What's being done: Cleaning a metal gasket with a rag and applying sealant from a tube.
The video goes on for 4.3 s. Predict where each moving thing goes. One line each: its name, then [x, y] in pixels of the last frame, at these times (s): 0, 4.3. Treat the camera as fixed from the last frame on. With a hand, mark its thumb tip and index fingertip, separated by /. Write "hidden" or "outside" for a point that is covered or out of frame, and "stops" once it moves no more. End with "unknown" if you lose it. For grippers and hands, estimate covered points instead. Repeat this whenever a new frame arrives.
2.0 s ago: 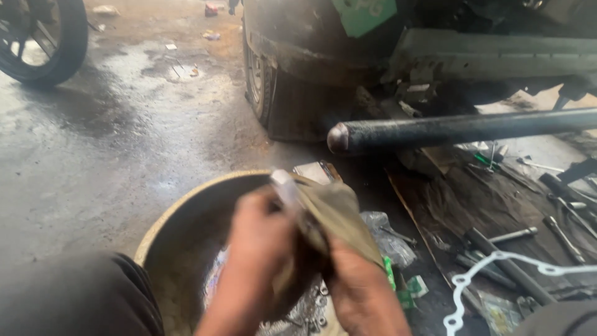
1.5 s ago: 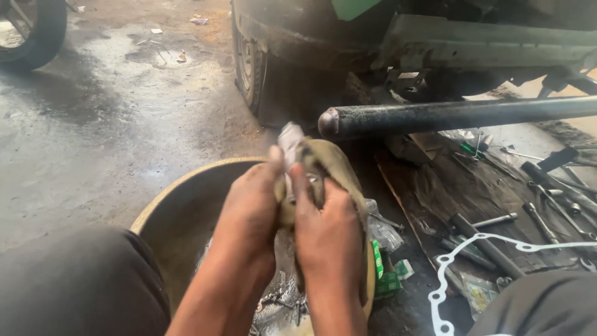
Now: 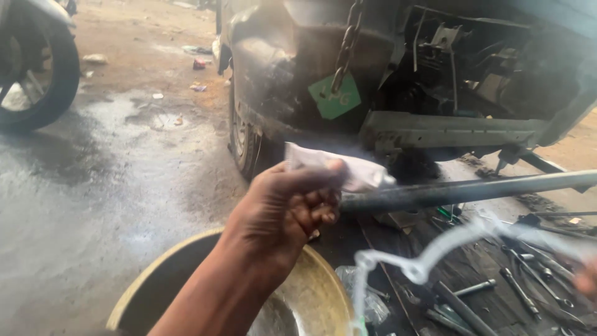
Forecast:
crumpled silver sealant tube: [338, 170] [225, 191]
left hand: [339, 169]/[331, 167] [211, 171]/[227, 190]

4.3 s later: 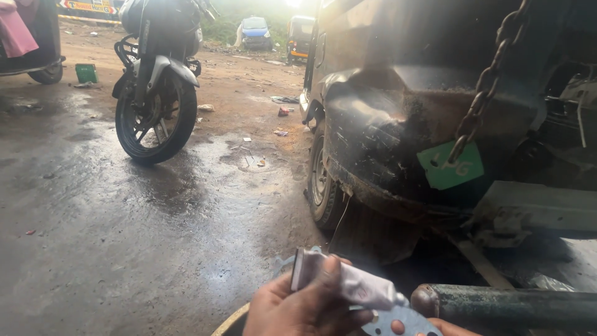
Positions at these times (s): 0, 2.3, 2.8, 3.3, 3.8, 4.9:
crumpled silver sealant tube: [349, 282] [384, 307] [397, 307] [390, 304] [386, 299] [364, 288]
pale blue-grey gasket: hidden hidden hidden [441, 313] [435, 309] [426, 300]
left hand: [337, 258]/[348, 279] [379, 301]/[381, 293] [391, 305]/[390, 292] [389, 298]/[384, 289] [374, 292]/[378, 288] [351, 277]/[365, 278]

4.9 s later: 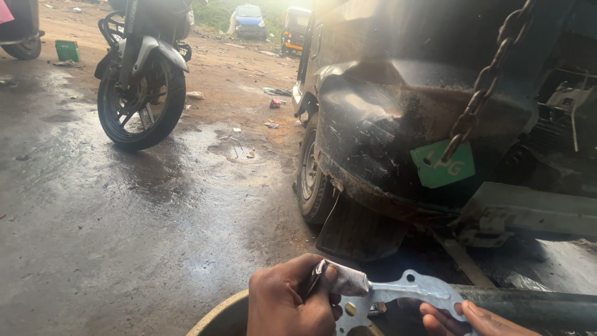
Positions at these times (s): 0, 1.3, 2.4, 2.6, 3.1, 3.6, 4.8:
crumpled silver sealant tube: [340, 279] [328, 277] [366, 304] [354, 304] [360, 284] [402, 301] [406, 314]
pale blue-grey gasket: [401, 291] [399, 287] [421, 280] [410, 284] [424, 306] [448, 309] [439, 297]
left hand: [328, 268]/[341, 270] [314, 262]/[324, 261] [357, 284]/[365, 291] [346, 286]/[359, 291] [348, 273]/[358, 282] [389, 300]/[389, 285] [402, 298]/[395, 291]
right hand: [469, 296]/[440, 306] [496, 298]/[461, 295] [480, 310]/[473, 307] [462, 314]/[458, 316] [431, 314]/[426, 317] [433, 312]/[418, 306] [459, 300]/[440, 299]

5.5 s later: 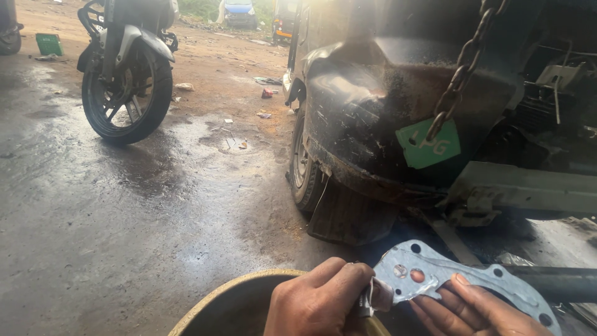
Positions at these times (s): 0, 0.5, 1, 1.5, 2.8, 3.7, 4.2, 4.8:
crumpled silver sealant tube: [377, 295] [365, 291] [347, 282] [329, 272] [371, 283] [355, 300] [303, 233] [339, 274]
pale blue-grey gasket: [438, 273] [443, 270] [448, 267] [460, 265] [419, 291] [438, 279] [449, 267] [450, 267]
left hand: [388, 294]/[371, 280] [362, 291]/[363, 277] [325, 292]/[339, 277] [295, 283]/[319, 267] [355, 299]/[375, 264] [353, 305]/[361, 280] [308, 236]/[312, 227] [334, 276]/[347, 259]
right hand: [463, 278]/[443, 282] [471, 274]/[456, 278] [491, 270]/[468, 278] [509, 268]/[483, 278] [434, 288]/[417, 288] [466, 285]/[448, 277] [498, 273]/[478, 272] [497, 274]/[479, 277]

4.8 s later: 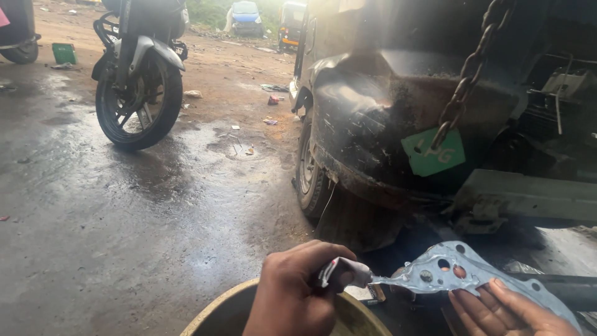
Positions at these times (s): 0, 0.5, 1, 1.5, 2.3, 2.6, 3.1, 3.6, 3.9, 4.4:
crumpled silver sealant tube: [345, 273] [336, 272] [330, 271] [329, 270] [323, 271] [322, 273] [319, 272] [319, 265] stops
pale blue-grey gasket: [452, 271] [455, 267] [457, 260] [459, 256] [460, 251] [463, 249] [465, 246] [457, 238] [458, 238] [464, 243]
left hand: [340, 275]/[353, 260] [330, 277]/[347, 263] [324, 277]/[338, 264] [330, 271]/[336, 267] [329, 275]/[329, 265] [326, 275]/[329, 269] [307, 285]/[325, 270] [314, 273]/[328, 262] [306, 272]/[324, 258] [301, 272]/[322, 252]
right hand: [498, 277]/[481, 281] [501, 276]/[480, 285] [502, 274]/[492, 279] [506, 273]/[497, 279] [513, 271]/[498, 273] [515, 271]/[499, 274] [519, 269]/[506, 271] [511, 266]/[502, 267] [513, 269]/[501, 268] [518, 267]/[500, 262]

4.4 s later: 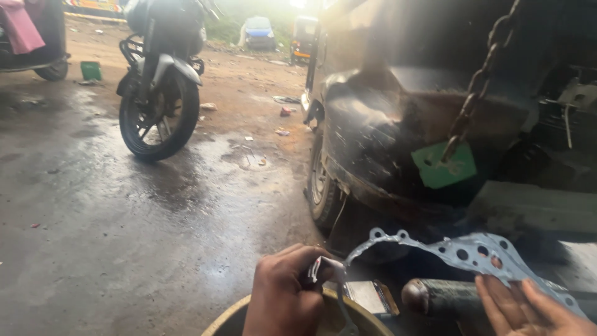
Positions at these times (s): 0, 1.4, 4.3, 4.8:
crumpled silver sealant tube: [326, 270] [321, 262] [324, 257] [355, 305]
left hand: [309, 281]/[330, 261] [312, 266]/[325, 252] [319, 278]/[336, 266] [359, 317]/[366, 303]

